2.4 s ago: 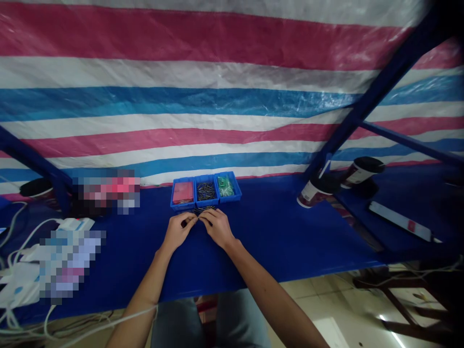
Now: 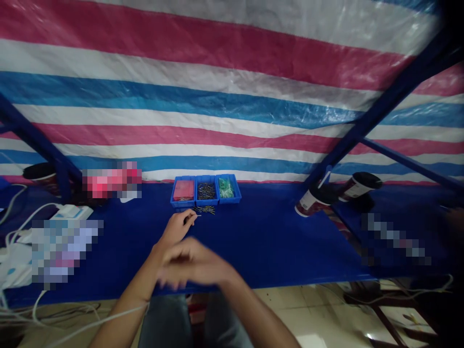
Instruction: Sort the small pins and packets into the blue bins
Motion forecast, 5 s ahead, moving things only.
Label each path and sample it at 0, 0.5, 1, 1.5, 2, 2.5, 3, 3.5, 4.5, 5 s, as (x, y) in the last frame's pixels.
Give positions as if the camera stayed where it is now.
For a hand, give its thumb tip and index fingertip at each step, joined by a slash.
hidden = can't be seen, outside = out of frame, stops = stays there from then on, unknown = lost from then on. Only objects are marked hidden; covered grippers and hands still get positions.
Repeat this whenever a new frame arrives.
right hand: (168, 246)/(172, 253) (201, 215)/(199, 215) stops

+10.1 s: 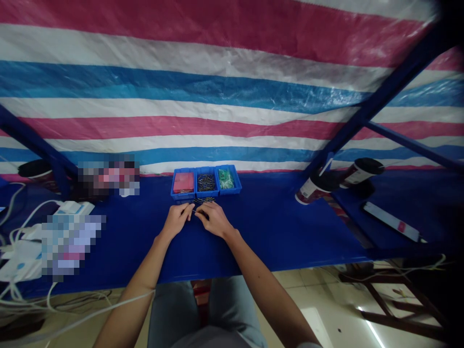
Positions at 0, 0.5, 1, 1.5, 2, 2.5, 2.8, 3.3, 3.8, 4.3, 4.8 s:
left hand: (194, 206)/(190, 219) (195, 207)/(195, 212) stops

